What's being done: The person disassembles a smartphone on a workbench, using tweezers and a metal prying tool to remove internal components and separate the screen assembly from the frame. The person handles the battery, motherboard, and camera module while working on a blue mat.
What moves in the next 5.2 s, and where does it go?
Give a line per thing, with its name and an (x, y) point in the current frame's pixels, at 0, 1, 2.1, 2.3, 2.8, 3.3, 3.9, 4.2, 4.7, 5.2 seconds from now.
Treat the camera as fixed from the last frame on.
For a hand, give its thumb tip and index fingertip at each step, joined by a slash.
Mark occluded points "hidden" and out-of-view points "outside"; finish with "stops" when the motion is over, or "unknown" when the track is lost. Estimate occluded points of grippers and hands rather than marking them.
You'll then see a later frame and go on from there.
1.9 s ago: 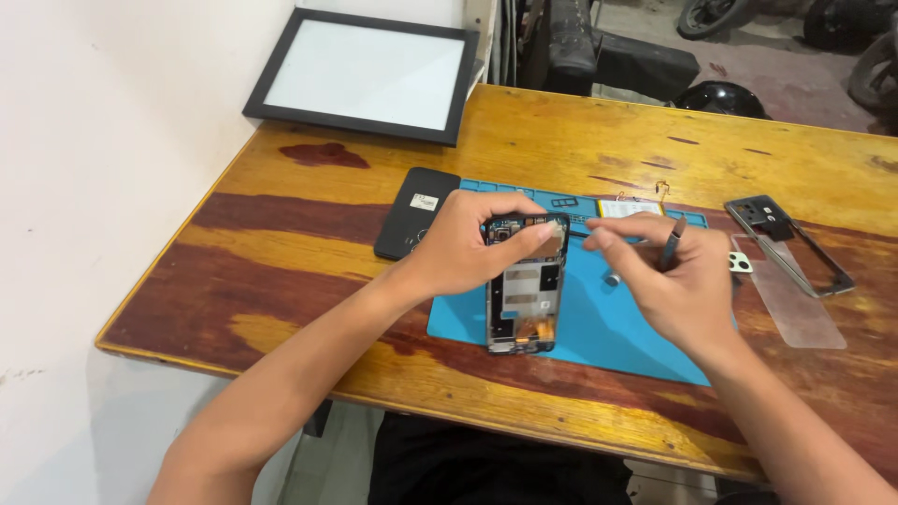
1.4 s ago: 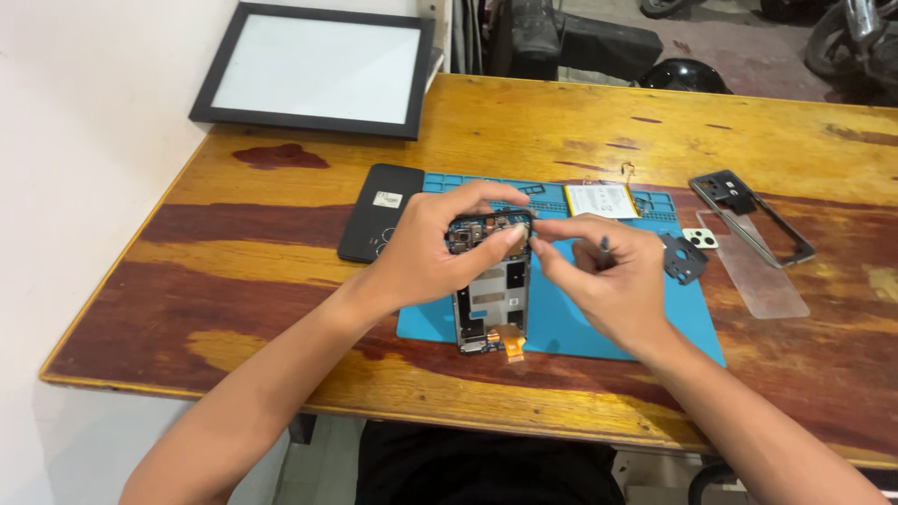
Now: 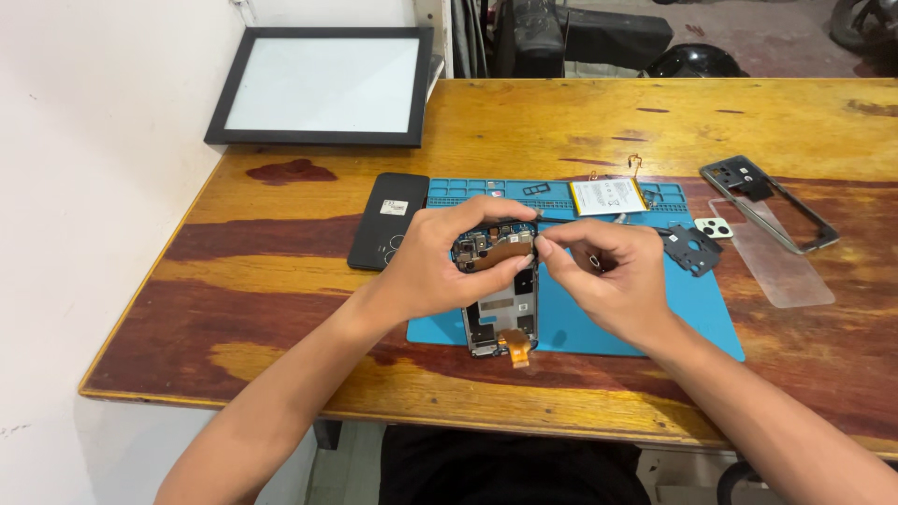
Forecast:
opened smartphone chassis with screen assembly: (498, 289) (502, 297) (506, 298) (503, 297) (499, 298) (519, 301) (524, 290) (532, 289) stops
dark metal tweezers: (595, 261) (601, 256) (596, 252) (594, 256) (590, 262) (587, 257) (595, 264) (595, 278) (587, 285) (590, 285)
left hand: (522, 263)/(531, 217) (522, 266)/(534, 233) (525, 267)/(531, 235) (523, 263)/(528, 234) (515, 244)/(518, 226) (523, 253)/(529, 223) stops
right hand: (546, 246)/(542, 241) (545, 249)/(538, 245) (544, 246)/(536, 240) (542, 254)/(536, 240) (536, 262)/(529, 251) (540, 255)/(533, 256) stops

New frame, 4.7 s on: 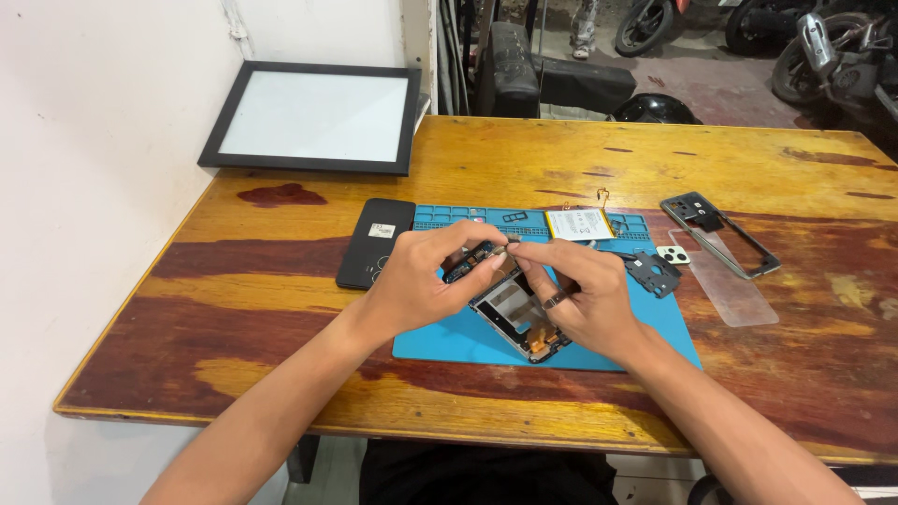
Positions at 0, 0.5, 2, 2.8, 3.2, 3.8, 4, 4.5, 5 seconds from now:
dark metal tweezers: (560, 297) (562, 296) (558, 299) (552, 315) (556, 310) (555, 291) (556, 288) (568, 283) (568, 283)
left hand: (500, 262)/(501, 240) (502, 262)/(506, 241) (497, 268)/(498, 225) (498, 271)/(505, 223) (492, 259)/(505, 228) (496, 258)/(499, 239) (495, 259)/(500, 225) (506, 266)/(513, 238) (506, 268)/(514, 235)

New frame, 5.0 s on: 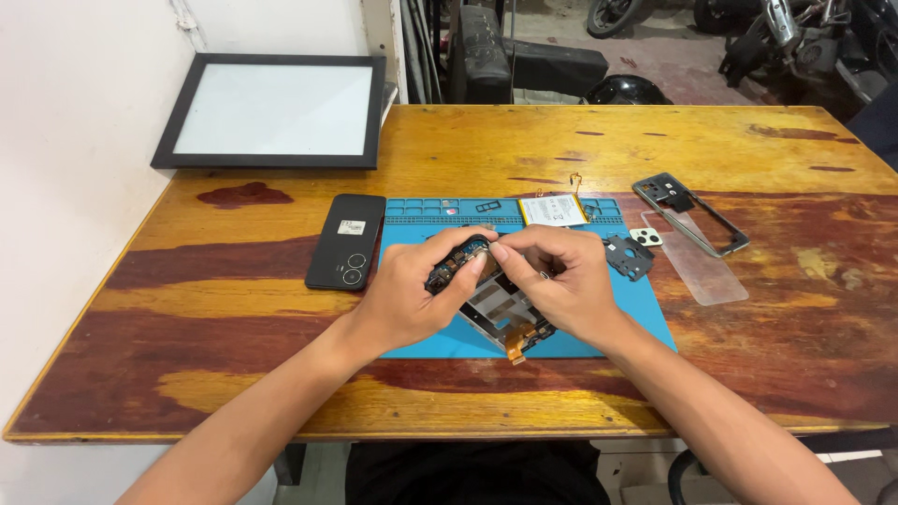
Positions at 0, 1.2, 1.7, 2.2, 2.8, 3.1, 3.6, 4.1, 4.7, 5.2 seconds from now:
dark metal tweezers: (544, 275) (553, 263) (547, 261) (536, 252) (533, 244) (533, 244) (527, 244) (524, 242) (534, 244) (536, 247)

